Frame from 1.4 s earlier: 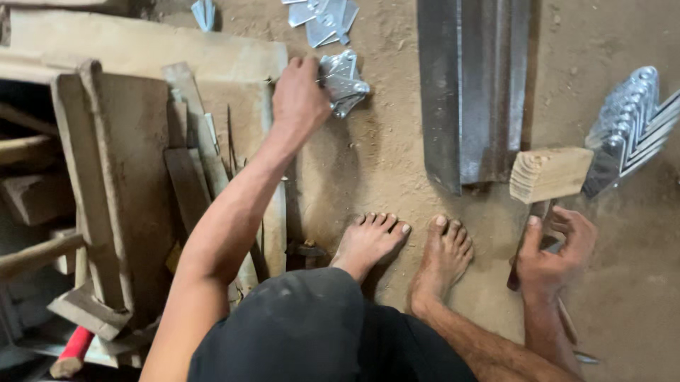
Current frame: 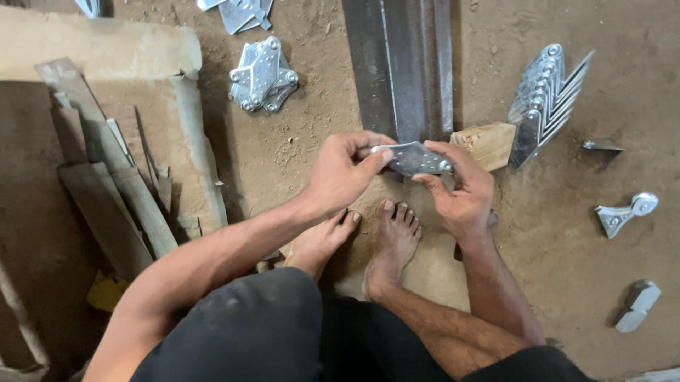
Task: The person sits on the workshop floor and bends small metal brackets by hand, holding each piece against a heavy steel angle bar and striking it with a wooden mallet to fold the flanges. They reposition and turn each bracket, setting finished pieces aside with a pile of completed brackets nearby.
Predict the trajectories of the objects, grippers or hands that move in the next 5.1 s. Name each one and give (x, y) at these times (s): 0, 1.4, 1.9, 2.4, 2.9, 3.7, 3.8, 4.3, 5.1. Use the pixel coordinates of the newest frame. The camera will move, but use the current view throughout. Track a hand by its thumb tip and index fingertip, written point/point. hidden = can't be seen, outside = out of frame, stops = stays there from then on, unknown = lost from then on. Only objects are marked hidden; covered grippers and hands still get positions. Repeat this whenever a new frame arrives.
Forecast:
wooden mallet: (481, 151) (599, 172) (492, 101) (464, 68) outside (456, 78) (552, 65) outside (470, 77)
diamond-shaped metal bracket: (414, 159) (398, 88) (395, 85) (385, 84) (398, 85) (385, 84) (399, 81) (406, 82) (394, 92)
left hand: (385, 155)/(394, 150) (375, 91)/(379, 86) (375, 86)/(380, 83) (374, 86)/(380, 81) (376, 89)/(380, 84) (379, 87)/(382, 80) (379, 86)/(381, 81) (396, 82)/(378, 62) (389, 89)/(366, 71)
right hand: (417, 176)/(431, 147) (492, 234)/(492, 222) (471, 205)/(482, 210) (475, 187)/(490, 194) (536, 253)/(534, 230) (473, 196)/(483, 204) (488, 191)/(484, 209) (554, 262)/(539, 240) (478, 168)/(464, 178)

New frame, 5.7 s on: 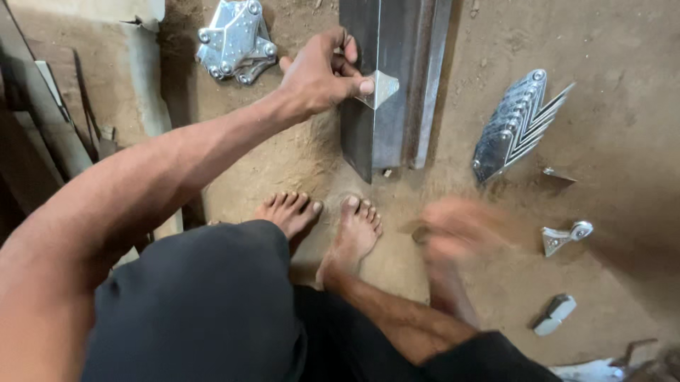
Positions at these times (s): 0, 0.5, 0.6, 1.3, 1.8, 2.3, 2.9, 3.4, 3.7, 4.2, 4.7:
wooden mallet: (637, 260) (636, 298) (636, 306) (538, 167) (486, 136) (474, 126) (458, 114) (598, 289) (545, 153) (451, 156) (451, 156)
diamond-shaped metal bracket: (378, 89) (378, 90) (378, 89) (367, 89) (371, 102) (375, 104) (375, 104) (377, 106) (377, 104) (332, 198) (328, 184)
left hand: (374, 90)/(348, 66) (374, 86)/(350, 64) (374, 86)/(348, 62) (374, 113)/(386, 89) (356, 103)/(349, 74) (366, 103)/(350, 74) (367, 106)/(349, 75) (366, 107)/(347, 78) (369, 102)/(350, 73) (328, 185)/(326, 185) (318, 179)/(317, 171)
right hand: (465, 220)/(451, 213) (528, 210)/(499, 207) (563, 256)/(527, 240) (455, 237)/(434, 239) (432, 224)/(420, 231) (461, 233)/(449, 228) (428, 206)/(424, 211) (535, 265)/(505, 253) (446, 220)/(442, 227) (341, 205)/(347, 199) (334, 188)/(339, 183)

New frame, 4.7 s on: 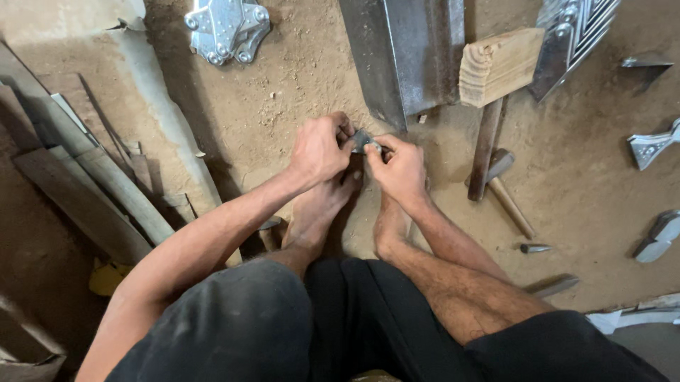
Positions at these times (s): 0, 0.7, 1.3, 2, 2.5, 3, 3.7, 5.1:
wooden mallet: (499, 74) (499, 74) (499, 74) (499, 74) (499, 74) (499, 74) (499, 74) (446, 28)
diamond-shaped metal bracket: (362, 141) (400, 167) (661, 71) (664, 56) stops
diamond-shaped metal bracket: hidden hidden hidden hidden (242, 4) (396, 92) (411, 86) (366, 11)
left hand: (350, 142)/(347, 134) (371, 178)/(385, 166) (357, 155)/(359, 146) outside outside (366, 81)/(349, 76) (385, 89)/(394, 78) (371, 11)/(371, 0)
right hand: (370, 147)/(374, 141) (398, 172)/(395, 155) (648, 70)/outside (507, 116)/(546, 105) (491, 117)/(508, 107) (394, 123)/(426, 61) (405, 109)/(423, 62) (466, 153)/(483, 157)

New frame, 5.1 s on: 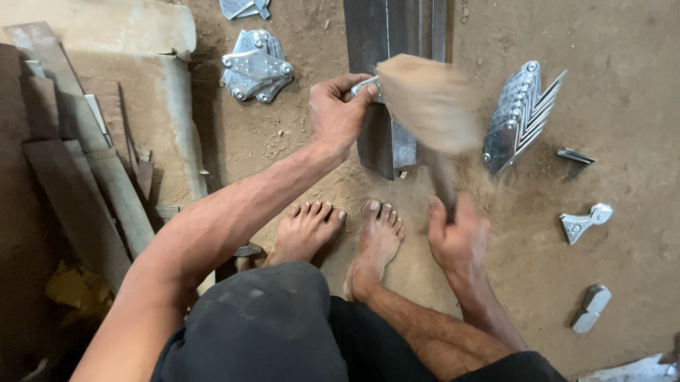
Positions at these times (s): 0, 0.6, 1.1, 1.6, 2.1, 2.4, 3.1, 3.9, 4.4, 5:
wooden mallet: (427, 111) (647, 204) (438, 86) (647, 160) (445, 86) (454, 99) (633, 199) (612, 80) (542, 101) (677, 215)
diamond-shaped metal bracket: (370, 88) (392, 84) (379, 85) (393, 85) (375, 84) (381, 86) (400, 85) (391, 90) stops
left hand: (374, 89)/(375, 81) (374, 87)/(375, 80) (375, 86)/(376, 77) (374, 88)/(377, 79) (374, 86)/(377, 77) (375, 89)/(376, 81) (383, 83)/(364, 65) (381, 92)/(359, 73) stops
right hand: (436, 210)/(449, 215) (506, 240)/(501, 222) (449, 198)/(462, 194) (507, 239)/(494, 230) (445, 198)/(460, 200) (445, 197)/(464, 204) (492, 215)/(484, 206) (495, 173)/(474, 192) (461, 187)/(456, 198) (498, 199)/(480, 204)

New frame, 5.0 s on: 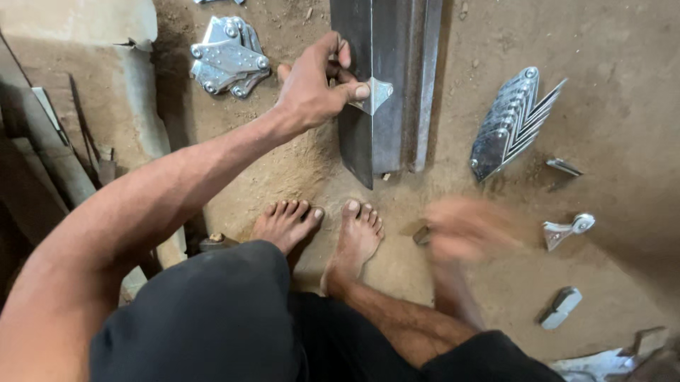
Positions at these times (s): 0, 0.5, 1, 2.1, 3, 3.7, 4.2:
wooden mallet: (643, 255) (592, 131) (537, 171) (467, 102) hidden (457, 168) (452, 167)
diamond-shaped metal bracket: (375, 94) (375, 95) (375, 121) (373, 108) (376, 108) (366, 137) (327, 196)
left hand: (365, 91)/(340, 68) (368, 93)/(347, 67) (383, 126)/(400, 107) (363, 106)/(341, 82) (367, 106)/(343, 82) (359, 133)/(350, 119) (324, 183)/(311, 177)
right hand: (473, 216)/(456, 217) (474, 213)/(451, 218) (455, 242)/(436, 246) (439, 211)/(431, 206) (441, 219)/(452, 204) (426, 242)/(454, 233) (331, 197)/(335, 199)

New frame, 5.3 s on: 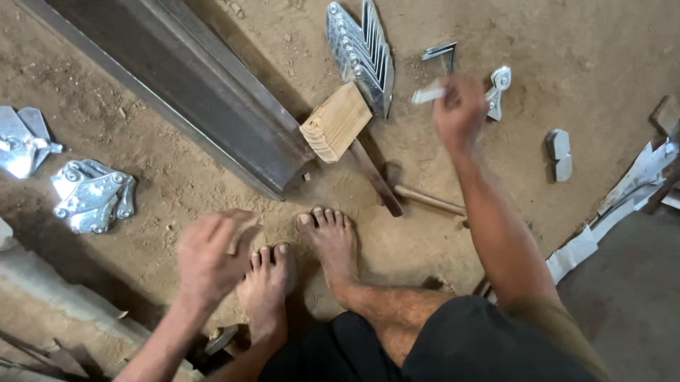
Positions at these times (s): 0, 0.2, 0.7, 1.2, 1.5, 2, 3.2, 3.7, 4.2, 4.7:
wooden mallet: (339, 127) (339, 127) (339, 127) (339, 127) (339, 127) (339, 127) (351, 85) (297, 25) (435, 19) (248, 88)
diamond-shaped metal bracket: (430, 95) (442, 57) (420, 61) stops
diamond-shaped metal bracket: hidden hidden hidden (97, 178) (248, 207) (269, 184) (209, 107) (207, 105) (209, 103) (196, 117)
left hand: (262, 227)/(253, 218) (221, 218)/(213, 211) outside (88, 198)/(39, 174) (231, 218)/(227, 217) (246, 196)/(257, 184) (191, 123)/(195, 115) (189, 120)/(191, 111) (192, 118)/(194, 110) (192, 117)/(196, 109)
right hand: (440, 85)/(443, 73) (444, 54)/(462, 22) (399, 117)/(431, 90) (366, 149)/(378, 131) (283, 232)/(272, 171) (273, 200)/(264, 162) (348, 184)/(358, 175) (352, 165)/(357, 158) (348, 151)/(352, 144) (344, 162)/(359, 162)

